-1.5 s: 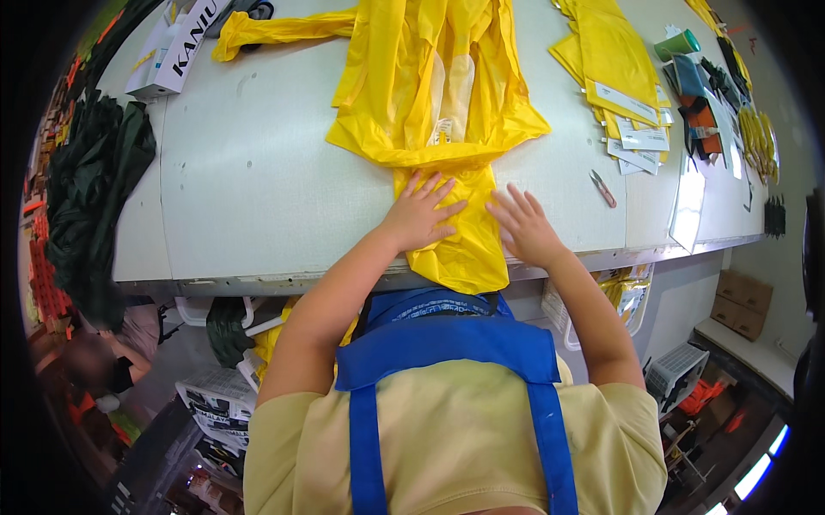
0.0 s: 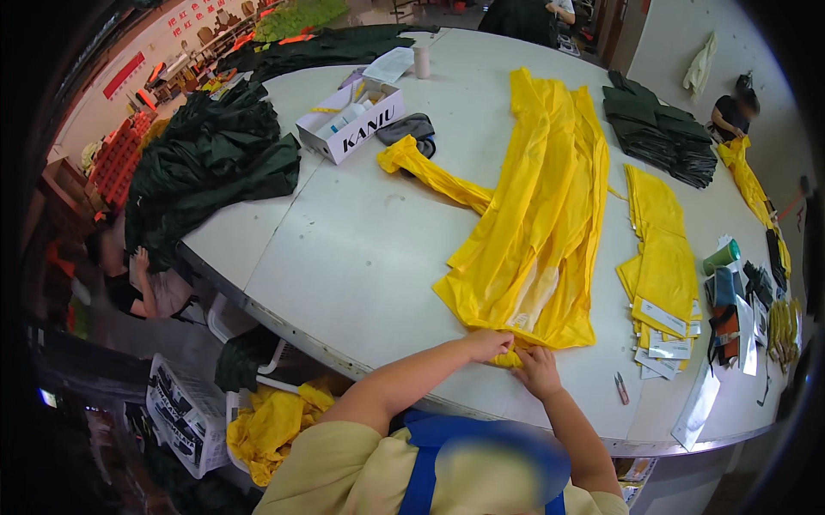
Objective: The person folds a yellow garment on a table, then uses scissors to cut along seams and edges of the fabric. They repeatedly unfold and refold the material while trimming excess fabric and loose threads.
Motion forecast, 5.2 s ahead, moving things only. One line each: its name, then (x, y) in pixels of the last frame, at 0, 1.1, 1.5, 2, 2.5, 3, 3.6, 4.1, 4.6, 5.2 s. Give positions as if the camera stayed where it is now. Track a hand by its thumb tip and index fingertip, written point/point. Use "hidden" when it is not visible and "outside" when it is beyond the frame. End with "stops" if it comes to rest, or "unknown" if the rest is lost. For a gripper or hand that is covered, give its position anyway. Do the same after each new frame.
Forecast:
yellow raincoat: (539, 225) (543, 239) (533, 258) (529, 272) (524, 277) (524, 283) (522, 300) (512, 317) (521, 322) (527, 326)
thread snips (small scissors): (621, 389) (621, 389) (621, 389) (621, 389) (621, 389) (621, 389) (621, 389) (621, 389) (621, 389) (580, 404)
left hand: (506, 354)/(506, 348) (491, 331)/(505, 321) (479, 343)/(484, 339) (526, 373)/(539, 362) (528, 380)/(527, 377) (527, 383)/(525, 381) (432, 360)/(429, 351) (478, 412)/(488, 399) (570, 384)/(568, 385) (549, 369)/(548, 375)
right hand: (517, 366)/(520, 347) (542, 347)/(544, 334) (531, 360)/(535, 360) (537, 382)/(541, 366) (537, 383)/(542, 380) (538, 384)/(543, 382) (539, 403)/(544, 397) (557, 387)/(558, 385) (593, 379)/(599, 370) (582, 391)/(588, 380)

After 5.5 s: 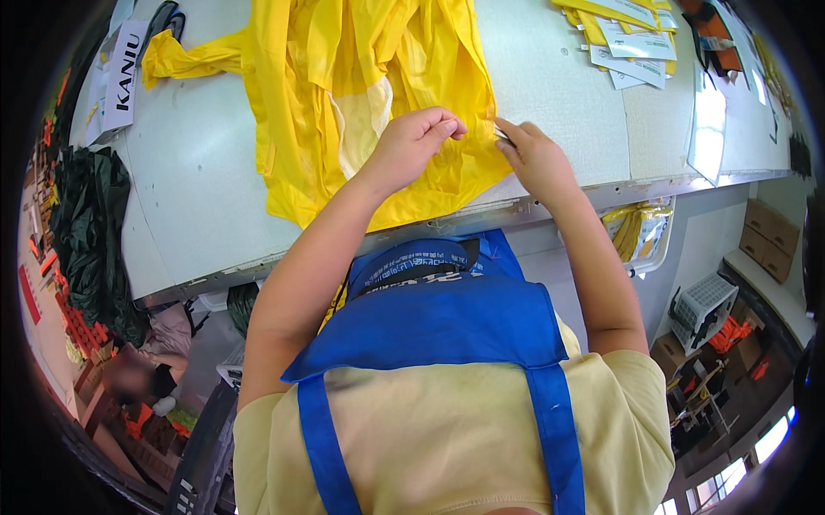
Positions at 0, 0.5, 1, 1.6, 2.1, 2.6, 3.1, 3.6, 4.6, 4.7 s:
thread snips (small scissors): (504, 136) (483, 139) (515, 134) (524, 148) (491, 184) (536, 155) (496, 149) (487, 128) (529, 125) (530, 126)
left hand: (452, 126)/(462, 133) (460, 125)/(469, 132) (330, 128)/(348, 133) (225, 272)/(204, 250) (473, 169)/(471, 144) (492, 180)/(500, 141) (447, 147)/(443, 144) (436, 150)/(427, 146) (492, 144)/(479, 124) (492, 143)/(479, 124)
right hand: (505, 144)/(507, 116) (488, 149)/(496, 140) (513, 140)/(520, 134) (517, 154)/(534, 144) (472, 182)/(468, 168) (515, 161)/(511, 149) (488, 161)/(490, 149) (474, 138)/(485, 123) (519, 141)/(526, 128) (523, 141)/(530, 128)

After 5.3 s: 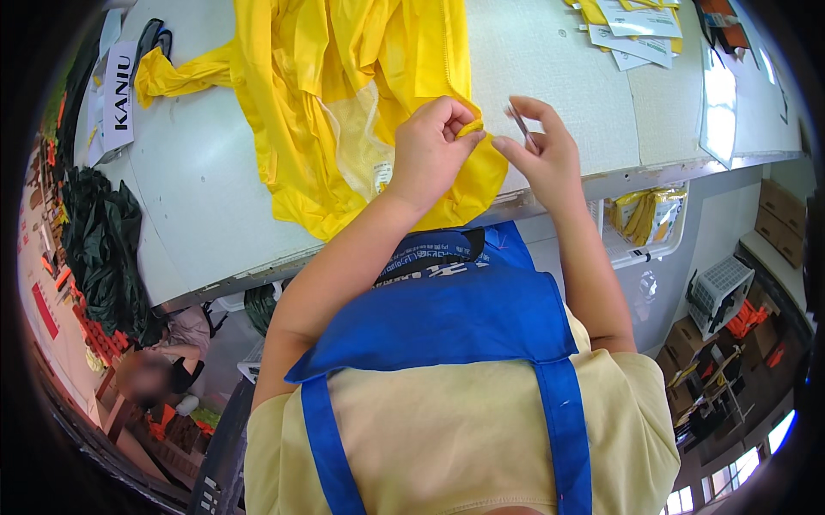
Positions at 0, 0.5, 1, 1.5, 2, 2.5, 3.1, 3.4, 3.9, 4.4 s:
yellow raincoat: (357, 97) (362, 95) (364, 98) (364, 98) (364, 96) (366, 92) (367, 108) (374, 111) (366, 117) (313, 119)
thread snips (small scissors): (522, 126) (516, 124) (513, 139) (513, 137) (514, 135) (524, 132) (534, 130) (558, 118) (589, 122) (405, 132)
left hand: (482, 136)/(468, 123) (494, 137)/(488, 124) (480, 124)/(478, 124) (491, 129)/(489, 130) (498, 139)/(494, 137) (492, 134)/(488, 137) (282, 201)/(285, 197) (280, 186)/(289, 177) (277, 222)/(271, 195) (295, 228)/(286, 180)
right hand: (502, 136)/(508, 122) (505, 133)/(509, 125) (520, 149)/(526, 136) (528, 147)/(533, 148) (519, 146)/(526, 138) (524, 138)/(531, 128) (520, 137)/(527, 130) (545, 127)/(545, 126) (580, 125)/(581, 125) (394, 147)/(383, 146)

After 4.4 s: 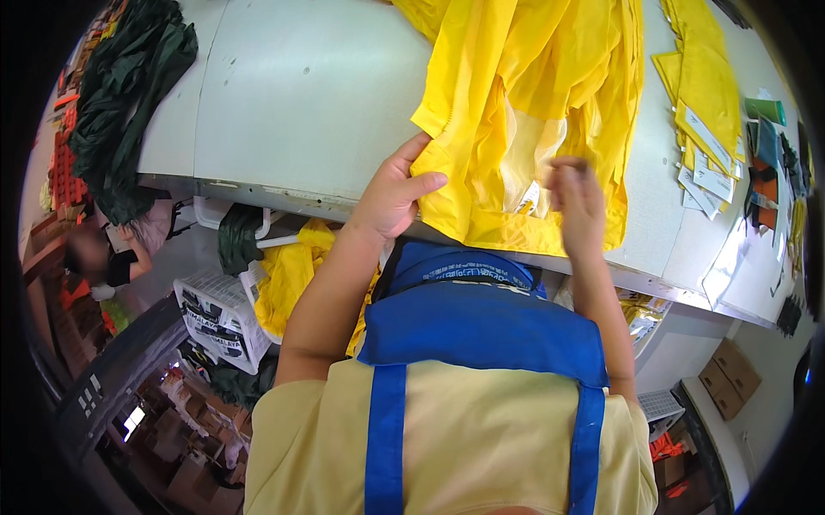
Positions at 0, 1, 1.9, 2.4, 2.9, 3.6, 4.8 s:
yellow raincoat: (531, 106) (547, 104) (546, 110) (558, 115) (585, 102) (570, 50) (590, 88)
thread snips (small scissors): (576, 166) (504, 155) (553, 138) (633, 160) (708, 202) (576, 56) (571, 217)
left hand: (446, 177)/(446, 129) (471, 165)/(491, 145) (481, 165)/(499, 145) (441, 32)/(395, 34) (372, 91)/(370, 91) (423, 149)/(427, 92) (444, 219)/(435, 243)
right hand: (562, 170)/(549, 164) (500, 170)/(510, 145) (538, 151)/(547, 131) (619, 174)/(614, 153) (707, 194)/(709, 190) (545, 66)/(526, 45) (575, 247)/(594, 202)

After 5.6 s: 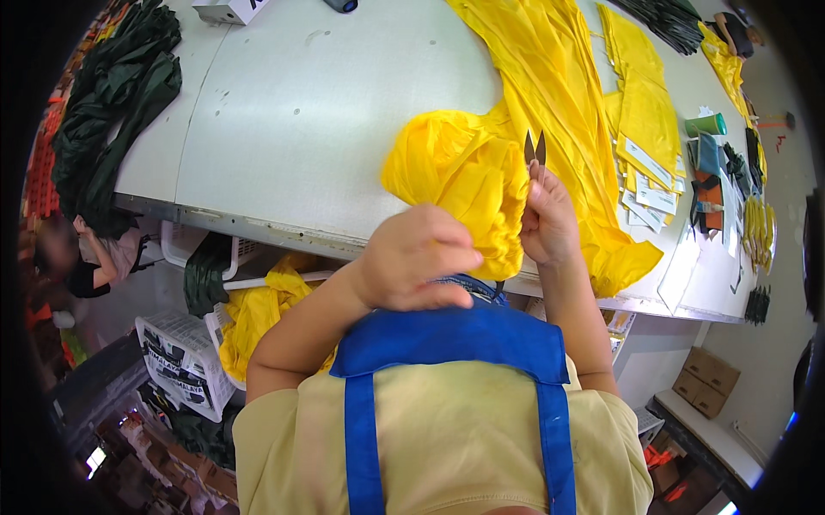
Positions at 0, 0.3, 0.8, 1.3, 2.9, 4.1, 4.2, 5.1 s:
yellow raincoat: (535, 116) (534, 131) (527, 134) (540, 129) (552, 148) (517, 111) (518, 112) (522, 156)
thread snips (small scissors): (535, 154) (525, 179) (553, 145) (525, 169) hidden (555, 270) (567, 273) hidden
left hand: (464, 256)/(465, 249) (436, 191)/(439, 175) (434, 189)/(453, 159) (377, 156)/(390, 116) (355, 129)/(344, 118) (444, 36)/(445, 52) (438, 31)/(440, 38) (481, 133)/(480, 116)
right hand: (531, 182)/(513, 169) (499, 197)/(493, 186) (538, 164)/(502, 152) (493, 198)/(491, 186) (416, 201)/(436, 201) (535, 274)/(550, 268) (548, 277)/(562, 271) (616, 221)/(615, 216)

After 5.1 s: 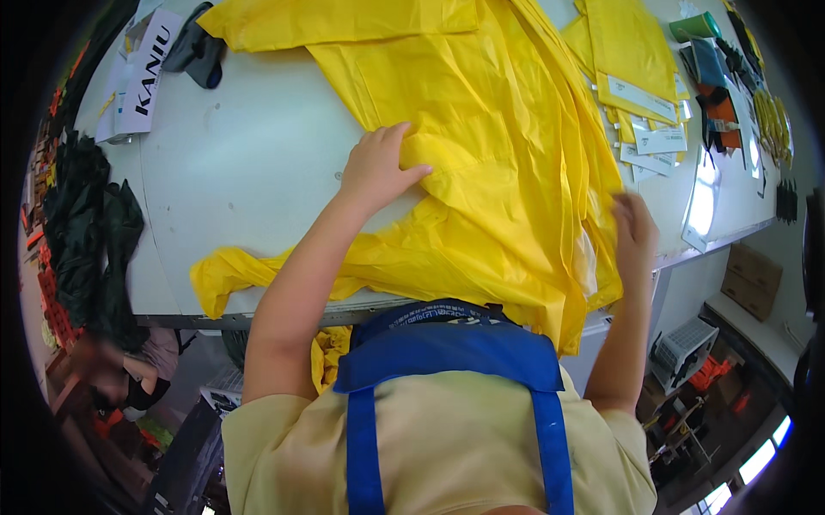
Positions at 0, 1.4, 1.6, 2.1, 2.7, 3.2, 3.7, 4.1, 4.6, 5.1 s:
yellow raincoat: (477, 161) (446, 158) (474, 151) (480, 155) (470, 134) (384, 177) (385, 178) (384, 183) (374, 180) (402, 165)
thread snips (small scissors): hidden hidden (602, 138) (599, 155) (485, 290) (459, 114) (405, 100) (476, 158) (454, 219) (512, 85)
left hand: (417, 154)/(411, 130) (358, 252)/(362, 233) (447, 181)/(455, 133) (546, 94)/(535, 69) outside (297, 198)/(259, 181) (369, 209)/(364, 197) (379, 256)/(380, 246) (370, 255)/(366, 246) (310, 243)/(314, 235)
right hand: (614, 208)/(612, 199) (564, 173)/(575, 147) (594, 139)/(605, 133) (591, 156)/(602, 154) (491, 295)/(477, 269) (454, 124)/(442, 102) (416, 98)/(392, 87) (478, 144)/(460, 138) (451, 204)/(433, 191) (505, 94)/(521, 90)

